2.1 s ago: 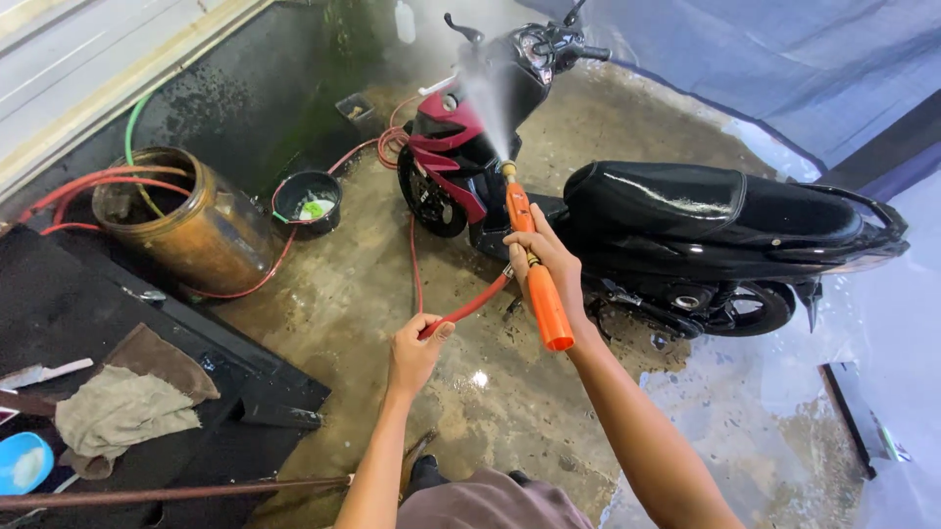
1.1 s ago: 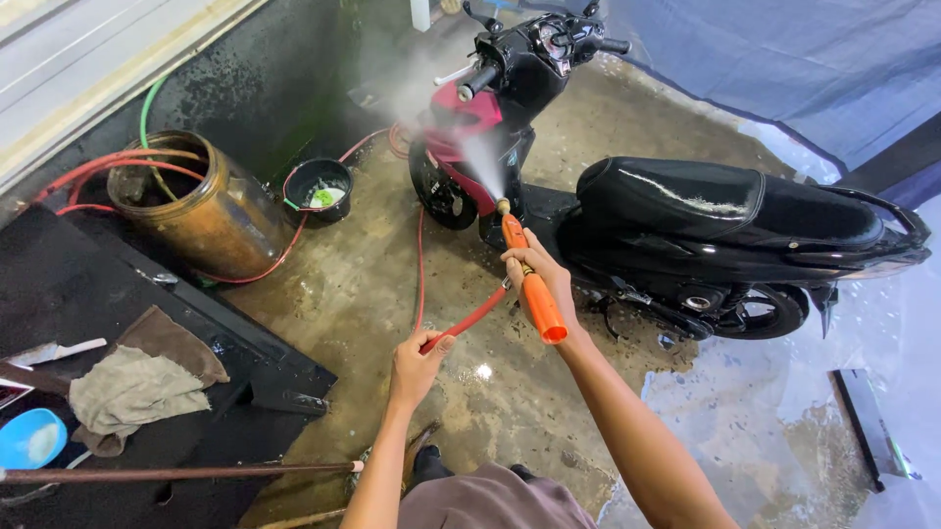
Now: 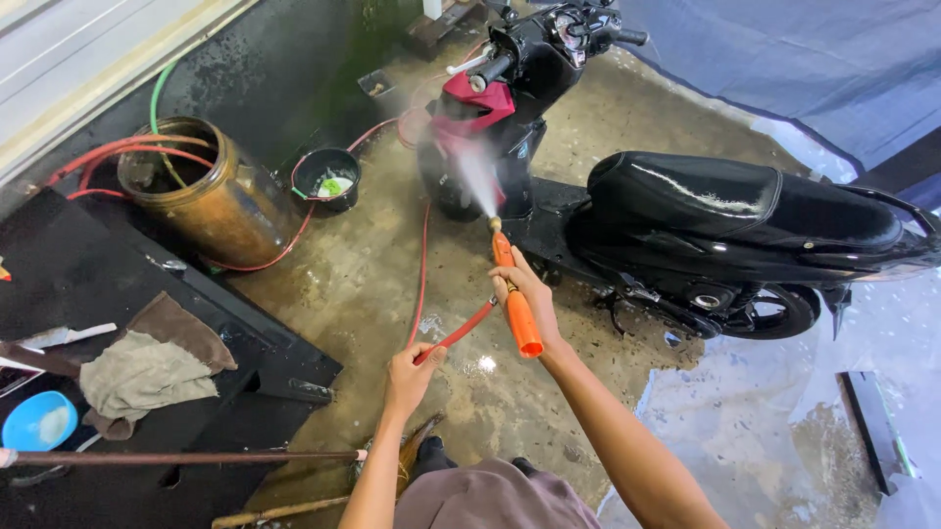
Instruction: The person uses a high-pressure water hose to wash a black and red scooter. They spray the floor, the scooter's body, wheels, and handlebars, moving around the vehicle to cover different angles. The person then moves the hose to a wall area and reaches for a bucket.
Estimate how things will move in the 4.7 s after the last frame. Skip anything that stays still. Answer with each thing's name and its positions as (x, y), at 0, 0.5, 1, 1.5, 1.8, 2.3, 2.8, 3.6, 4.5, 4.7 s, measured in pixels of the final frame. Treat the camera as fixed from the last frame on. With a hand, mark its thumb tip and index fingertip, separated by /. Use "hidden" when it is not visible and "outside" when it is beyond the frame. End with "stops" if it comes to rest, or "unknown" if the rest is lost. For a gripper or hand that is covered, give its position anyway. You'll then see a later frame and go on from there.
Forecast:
orange spray gun: (512, 285) (521, 282) (523, 281) (510, 284) (515, 301) (542, 334) (606, 369) (637, 389) (472, 256) (491, 225)
long red hose: (431, 351) (435, 340) (438, 342) (433, 353) (432, 363) (452, 386) (493, 387) (520, 375) (383, 286) (400, 255)
left hand: (444, 352)/(440, 359) (453, 339)/(447, 345) (454, 341)/(449, 347) (448, 351)/(444, 359) (448, 364)/(442, 372) (468, 386)/(461, 395) (516, 391)/(503, 398) (537, 387)/(525, 385) (398, 291)/(388, 293) (418, 257)/(406, 262)
right hand: (496, 278)/(487, 269) (507, 271)/(498, 261) (506, 273)/(498, 262) (494, 277)/(487, 269) (500, 295)/(493, 289) (529, 327)/(525, 321) (593, 358)/(598, 340) (618, 373)/(619, 371) (452, 255)/(453, 256) (471, 222)/(472, 222)

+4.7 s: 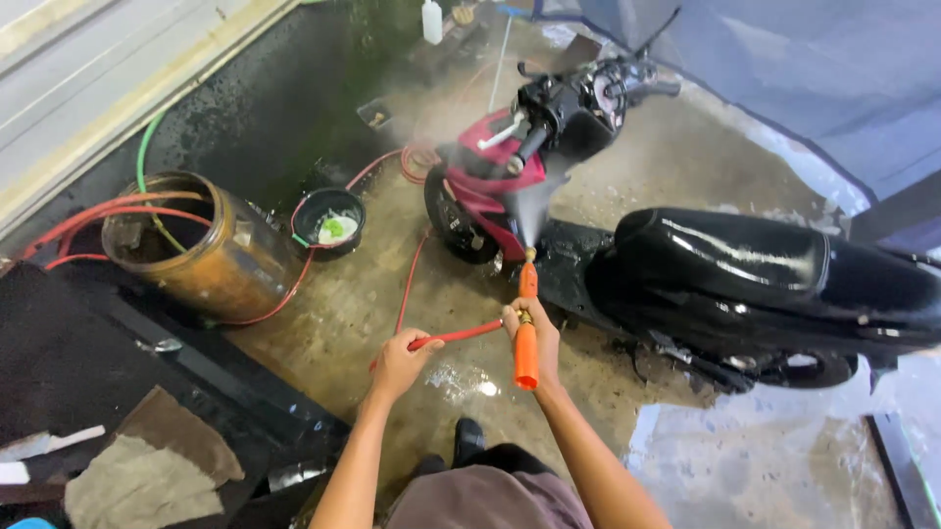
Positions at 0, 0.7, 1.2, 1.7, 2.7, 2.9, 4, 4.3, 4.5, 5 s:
orange spray gun: (526, 314) (524, 251) (442, 221) (407, 188) (362, 193) (360, 198) (349, 193) (345, 186) stops
long red hose: (422, 342) (425, 268) (354, 241) (317, 205) (309, 216) (308, 226) (295, 223) (295, 219) stops
left hand: (442, 345)/(429, 348) (446, 266)/(432, 281) (374, 240)/(367, 254) (333, 203)/(328, 215) (316, 219)/(308, 228) (316, 229)/(309, 239) (300, 225)/(286, 236) (299, 221)/(290, 232) stops
right hand: (503, 311)/(504, 312) (505, 244)/(509, 252) (424, 212)/(429, 216) (389, 179)/(395, 184) (350, 188)/(353, 191) (346, 191)/(350, 194) (337, 190)/(338, 193) (331, 183)/(335, 185) stops

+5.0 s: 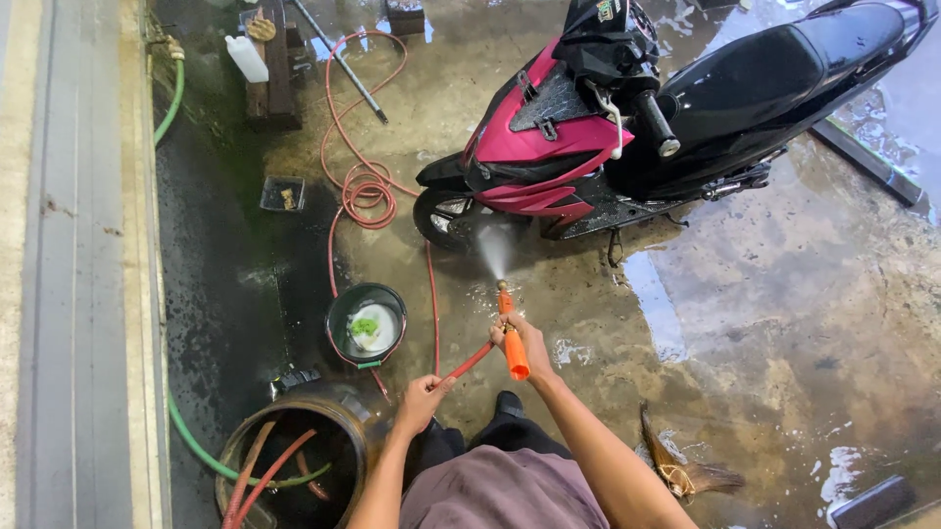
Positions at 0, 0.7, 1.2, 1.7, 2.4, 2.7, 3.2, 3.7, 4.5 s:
orange spray gun: (509, 328) (511, 323) (546, 322) (659, 357) (688, 360) (697, 358) (697, 354) (704, 385) (713, 379)
long red hose: (441, 382) (439, 375) (460, 348) (540, 340) (584, 338) (602, 353) (604, 362) (610, 363) (606, 344)
left hand: (451, 381)/(446, 395) (452, 373)/(441, 387) (475, 352)/(459, 363) (560, 353)/(540, 355) (596, 346)/(580, 350) (608, 361)/(595, 362) (607, 370)/(600, 370) (617, 368)/(604, 371) (610, 354)/(601, 355)
right hand: (492, 333)/(496, 333) (490, 326)/(495, 325) (530, 319)/(531, 318) (641, 341)/(645, 343) (679, 343)/(701, 342) (693, 347)/(702, 338) (691, 350)/(701, 334) (696, 372)/(712, 364) (702, 363)/(725, 358)

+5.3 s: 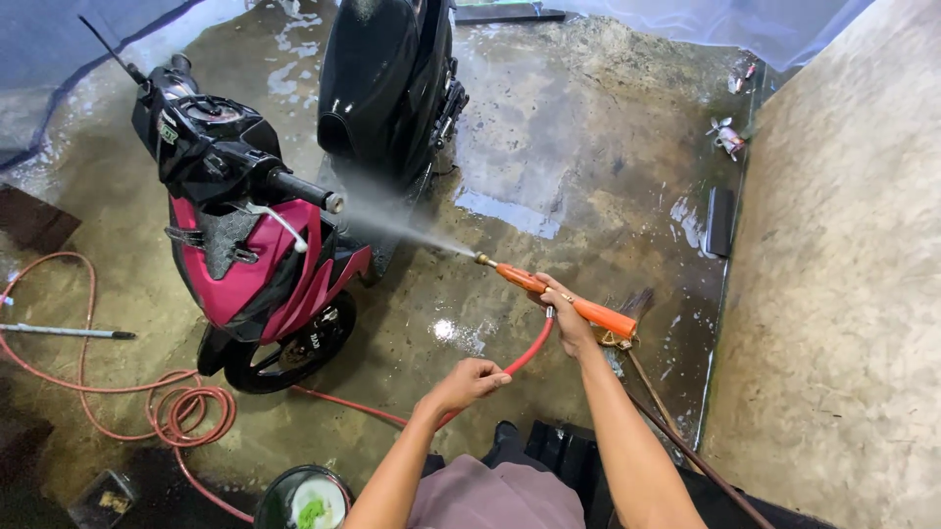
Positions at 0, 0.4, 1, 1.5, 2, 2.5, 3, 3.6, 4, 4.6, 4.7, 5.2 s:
orange spray gun: (554, 294) (556, 295) (560, 293) (561, 298) (532, 299) (443, 327) (398, 345) (395, 361) (385, 370) (374, 380) (368, 384) (338, 423)
long red hose: (497, 376) (503, 380) (482, 364) (479, 365) (456, 368) (393, 419) (372, 449) (354, 459) (346, 470) (351, 484) (353, 489) (349, 497)
left hand: (506, 379)/(500, 386) (513, 386)/(508, 389) (490, 369)/(485, 375) (488, 371)/(485, 376) (465, 370)/(461, 381) (403, 416)/(403, 428) (380, 440)/(382, 452) (363, 455)/(365, 464) (356, 463)/(356, 468) (361, 477)/(363, 485) (362, 481)/(365, 490) (371, 486)/(361, 487)
right hand: (543, 295)/(539, 270) (549, 299)/(543, 273) (545, 289)/(549, 269) (545, 291)/(550, 274) (508, 298)/(513, 278) (418, 337)/(415, 319) (377, 358)/(366, 342) (374, 366)/(362, 359) (366, 373)/(353, 362) (355, 385)/(342, 378) (347, 392)/(334, 384) (330, 447)/(310, 436)

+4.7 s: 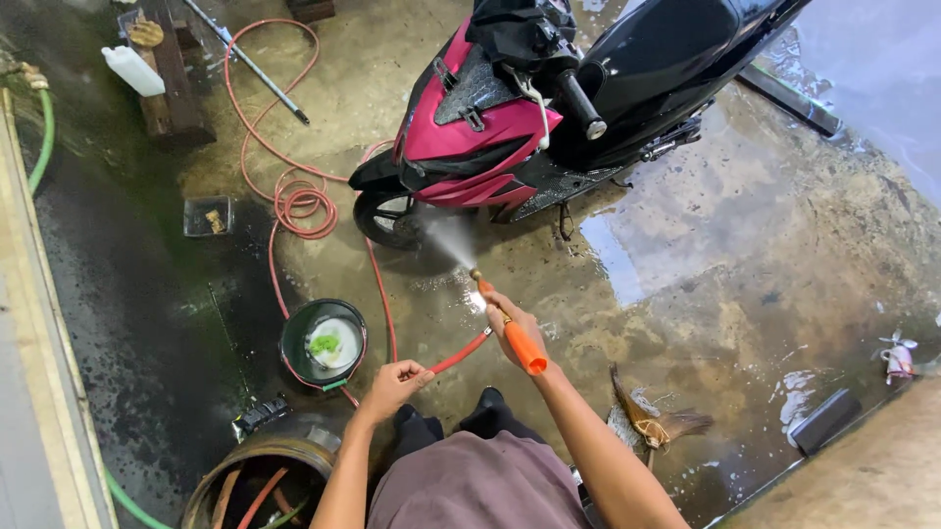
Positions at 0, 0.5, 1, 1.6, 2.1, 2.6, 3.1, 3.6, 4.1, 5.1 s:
orange spray gun: (506, 317) (492, 332) (513, 322) (517, 322) (519, 307) (555, 308) (565, 285) (493, 229) (438, 116) outside
long red hose: (421, 375) (416, 377) (430, 376) (428, 377) (440, 365) (463, 346) (472, 284) (408, 232) (342, 139) outside
left hand: (432, 375)/(425, 383) (436, 386)/(427, 379) (440, 379)/(430, 388) (439, 381)/(430, 390) (449, 368)/(442, 378) (474, 350)/(463, 357) (479, 288)/(470, 293) (412, 233)/(399, 245) (357, 145)/(349, 151) (342, 2)/(335, 10)
right hand: (488, 310)/(482, 294) (474, 343)/(466, 321) (498, 316)/(491, 304) (501, 315)/(492, 303) (503, 299)/(493, 291) (540, 304)/(539, 289) (554, 273)/(549, 270) (481, 216)/(471, 220) (423, 107)/(419, 99) outside

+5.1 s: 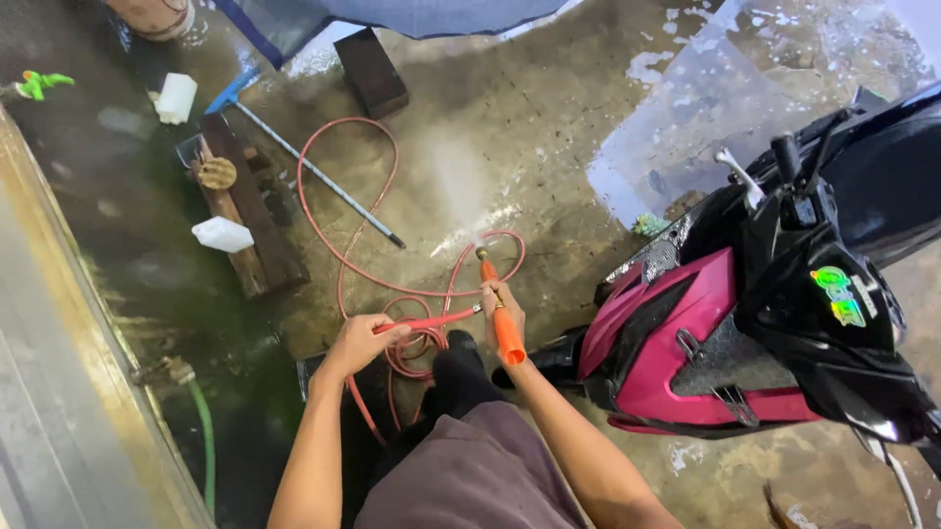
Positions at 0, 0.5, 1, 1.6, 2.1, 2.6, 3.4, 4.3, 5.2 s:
orange spray gun: (498, 303) (524, 214) (545, 233) (542, 297) (569, 340) (553, 292) (474, 210) (495, 212) (426, 246)
long red hose: (388, 328) (425, 216) (455, 190) (498, 216) (527, 257) (495, 252) (448, 215) (454, 207) (430, 185)
left hand: (404, 334)/(394, 340) (438, 221)/(428, 230) (464, 198)/(454, 202) (501, 227)/(493, 223) (526, 273)/(520, 264) (499, 265)/(487, 259) (448, 223)/(440, 220) (453, 212)/(436, 206) (426, 191)/(415, 184)
right hand: (485, 290)/(481, 288) (516, 198)/(512, 197) (539, 215)/(536, 216) (552, 278)/(549, 275) (582, 325)/(578, 319) (555, 277)/(552, 280) (476, 194)/(480, 200) (496, 197)/(502, 199) (441, 237)/(455, 239)

